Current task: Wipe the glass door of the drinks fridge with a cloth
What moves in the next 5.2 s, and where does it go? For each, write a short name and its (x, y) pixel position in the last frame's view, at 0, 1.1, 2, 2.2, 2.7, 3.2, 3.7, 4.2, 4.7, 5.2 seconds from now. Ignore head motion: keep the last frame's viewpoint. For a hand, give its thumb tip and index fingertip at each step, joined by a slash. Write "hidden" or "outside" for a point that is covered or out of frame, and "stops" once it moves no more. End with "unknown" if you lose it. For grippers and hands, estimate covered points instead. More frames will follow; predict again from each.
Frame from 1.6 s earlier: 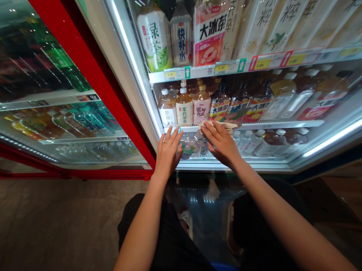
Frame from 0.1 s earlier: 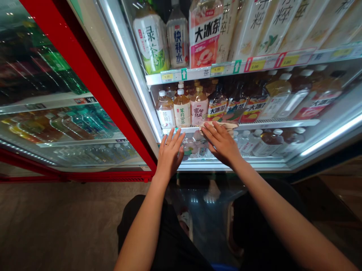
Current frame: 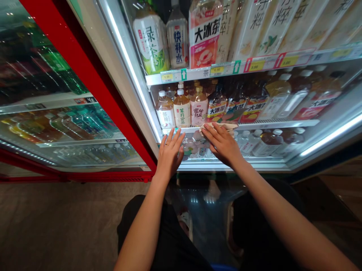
beige cloth: (224, 127) (229, 126) (231, 125) (229, 128) (231, 127) (232, 126) (239, 125) (247, 126) (252, 122) (260, 124)
left hand: (179, 147)/(185, 133) (179, 147)/(185, 134) (179, 148)/(186, 134) (180, 148)/(187, 135) (182, 148)/(189, 135) (191, 146)/(199, 132) (209, 144)/(221, 132) (218, 140)/(234, 125) (209, 138)/(225, 120) (214, 138)/(233, 121)
right hand: (212, 141)/(204, 128) (216, 140)/(212, 125) (218, 139)/(214, 124) (216, 141)/(210, 127) (218, 140)/(212, 125) (219, 140)/(213, 125) (226, 140)/(216, 127) (234, 140)/(228, 125) (240, 136)/(234, 120) (246, 137)/(245, 120)

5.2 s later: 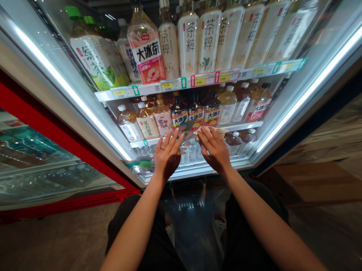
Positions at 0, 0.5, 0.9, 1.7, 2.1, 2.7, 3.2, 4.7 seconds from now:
beige cloth: (212, 132) (217, 134) (213, 139) (226, 138) (228, 137) (239, 133) (241, 134) (251, 126)
left hand: (174, 149)/(183, 134) (181, 149)/(192, 134) (187, 150)/(200, 137) (202, 150)/(217, 140) (206, 150)/(221, 140) (209, 150)/(225, 141) stops
right hand: (204, 144)/(198, 130) (210, 144)/(204, 130) (216, 144)/(213, 129) (230, 142)/(230, 126) (230, 142)/(233, 125) (241, 133)/(240, 122) (249, 128)/(248, 121) (253, 130)/(252, 121)

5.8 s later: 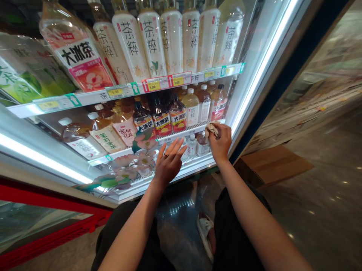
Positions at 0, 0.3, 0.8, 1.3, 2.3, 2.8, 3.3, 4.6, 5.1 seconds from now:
beige cloth: (212, 130) (223, 127) (225, 125) (226, 124) (238, 115) (245, 116) (246, 116) (234, 124) (228, 126)
left hand: (176, 156)/(188, 146) (175, 156)/(187, 147) (179, 156)/(191, 148) (179, 158)/(191, 150) (216, 142)/(234, 128) (219, 137)/(236, 123) (223, 141)/(239, 126) (207, 141)/(218, 129) (203, 141)/(214, 128)
right hand: (213, 132)/(213, 124) (222, 131)/(223, 124) (223, 129)/(228, 119) (220, 129)/(232, 115) (236, 119)/(245, 107) (242, 117)/(253, 107) (245, 117)/(254, 106) (228, 128)/(241, 114) (222, 130)/(235, 117)

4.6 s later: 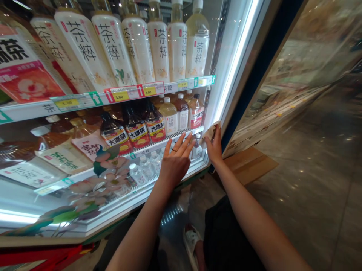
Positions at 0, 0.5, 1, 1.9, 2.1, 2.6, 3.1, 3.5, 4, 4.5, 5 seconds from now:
beige cloth: (210, 133) (205, 135) (200, 140) (194, 139) (193, 140) (187, 142) (179, 147) (175, 151) (169, 153) (164, 155) (154, 160)
left hand: (184, 154)/(194, 141) (180, 153)/(190, 139) (179, 154)/(190, 139) (175, 159)/(190, 144) (167, 164)/(180, 149) (155, 170)/(170, 155) (150, 172)/(164, 157) (138, 180)/(154, 166) (137, 188)/(153, 175) (131, 190)/(146, 176) (120, 191)/(137, 174)
right hand: (205, 137)/(216, 123) (199, 140)/(211, 126) (194, 145)/(204, 129) (188, 147)/(197, 131) (189, 146)/(199, 131) (184, 150)/(190, 135) (176, 158)/(175, 144) (175, 158)/(172, 146) (169, 161)/(162, 152) (163, 165)/(154, 156) (154, 172)/(141, 162)

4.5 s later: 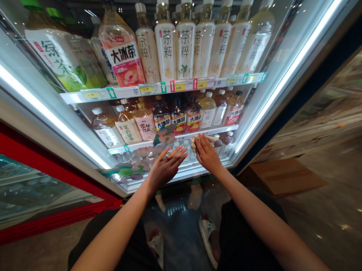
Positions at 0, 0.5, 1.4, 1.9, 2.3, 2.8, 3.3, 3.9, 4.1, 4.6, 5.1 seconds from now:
beige cloth: (203, 142) (193, 145) (181, 146) (175, 147) (173, 149) (162, 150) (153, 151) (145, 148) (147, 153) (140, 155) (135, 157)
left hand: (174, 163)/(187, 154) (167, 161)/(182, 151) (154, 162)/(169, 150) (149, 158)/(161, 146) (139, 160)/(152, 147) (124, 167)/(134, 150) (117, 169)/(127, 154) (113, 170)/(123, 154) (110, 170)/(120, 156) (104, 173)/(111, 157) (96, 176)/(104, 161)
right hand: (198, 151)/(196, 140) (191, 155)/(183, 144) (183, 156)/(170, 148) (177, 156)/(162, 149) (175, 158)/(163, 150) (165, 160)/(152, 151) (156, 160)/(140, 151) (151, 157)/(135, 146) (150, 162)/(132, 153) (143, 166)/(124, 157) (137, 167)/(114, 158)

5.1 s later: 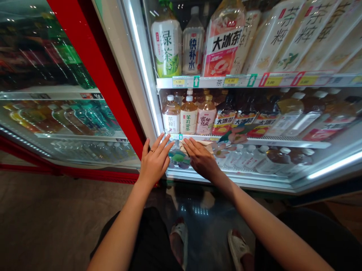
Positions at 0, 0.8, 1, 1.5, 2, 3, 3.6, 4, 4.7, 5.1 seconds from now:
beige cloth: (197, 146) (189, 139) (186, 146) (182, 146) (176, 145) (163, 142) (161, 145) (161, 144) (171, 148) (172, 149)
left hand: (166, 154)/(176, 143) (157, 151)/(165, 139) (154, 153)/(162, 140) (150, 152)/(158, 140) (147, 151)/(155, 141) (140, 151)/(146, 139) (139, 150)/(147, 140) (139, 151)/(148, 141) (143, 151)/(151, 142) (146, 151)/(154, 141)
right hand: (194, 156)/(182, 142) (189, 150)/(177, 135) (185, 154)/(170, 142) (182, 154)/(166, 142) (175, 153)/(160, 143) (157, 151)/(145, 143) (157, 154)/(148, 146) (157, 154)/(148, 144) (171, 156)/(157, 147) (174, 157)/(159, 149)

